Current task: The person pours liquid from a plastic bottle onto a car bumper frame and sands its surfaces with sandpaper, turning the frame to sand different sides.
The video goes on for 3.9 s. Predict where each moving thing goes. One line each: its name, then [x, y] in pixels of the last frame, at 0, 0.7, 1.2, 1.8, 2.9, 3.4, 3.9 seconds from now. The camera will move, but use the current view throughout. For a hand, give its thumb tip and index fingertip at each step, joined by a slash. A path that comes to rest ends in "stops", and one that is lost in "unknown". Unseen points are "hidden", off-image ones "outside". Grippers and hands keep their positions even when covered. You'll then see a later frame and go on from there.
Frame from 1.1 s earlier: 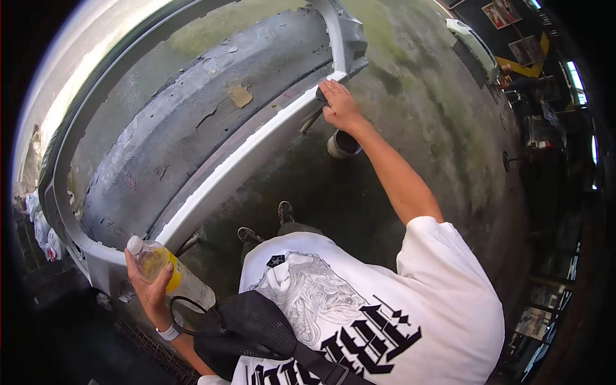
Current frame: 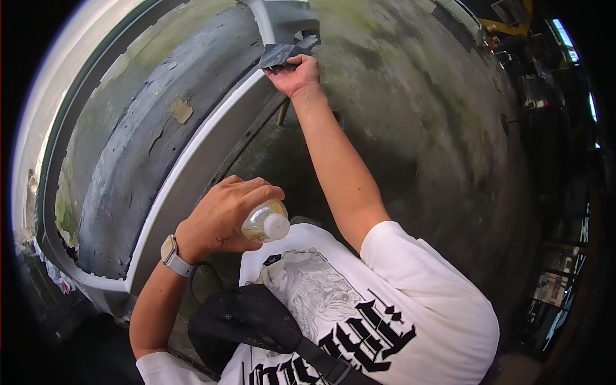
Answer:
clear plastic bottle with yellow label: [264, 219] [110, 159] [111, 172] stops
dark grey sandpaper piece: [279, 56] [315, 80] [330, 91] [326, 95] [227, 122] [199, 153] [269, 74]
left hand: [256, 242]/[277, 195] [111, 163]/[89, 147] [91, 180]/[64, 187] [356, 211]/[394, 151] [163, 228]/[140, 214] [165, 228]/[136, 210] [163, 226]/[132, 208]
right hand: [291, 56]/[277, 46] [326, 81]/[316, 72] [341, 91]/[333, 84] [336, 95]/[332, 89] [238, 133]/[215, 110] [213, 160]/[187, 141] [275, 88]/[254, 69]

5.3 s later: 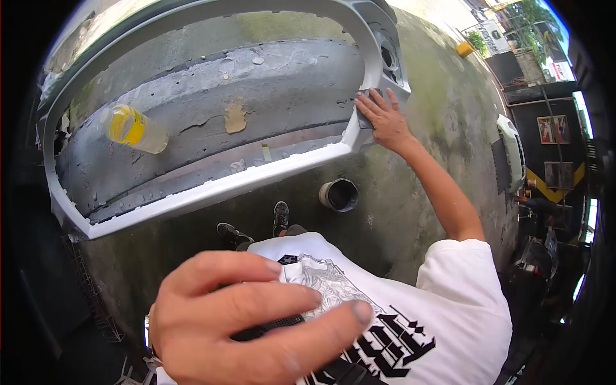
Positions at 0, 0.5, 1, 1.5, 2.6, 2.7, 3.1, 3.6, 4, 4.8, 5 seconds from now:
dark grey sandpaper piece: [367, 110] [377, 88] [291, 173] [100, 244] [93, 244] [93, 245] [88, 244] [74, 228] [78, 232] [270, 185] [290, 180]
left hand: [324, 331]/[371, 333] [240, 197]/[215, 149] [156, 224]/[114, 209] [116, 250]/[77, 240] [103, 256]/[71, 245] [101, 256]/[71, 245] [101, 252]/[72, 242] [114, 255]/[90, 234] [107, 255]/[75, 241] [101, 256]/[69, 245] [93, 255]/[63, 249]
right hand: [379, 111]/[360, 93] [383, 101]/[364, 80] [296, 196]/[282, 160] [113, 267]/[96, 239] [101, 262]/[87, 232] [100, 262]/[87, 234] [94, 257]/[81, 229] [79, 244]/[68, 217] [83, 245]/[73, 218] [264, 200]/[270, 167] [284, 200]/[295, 172]

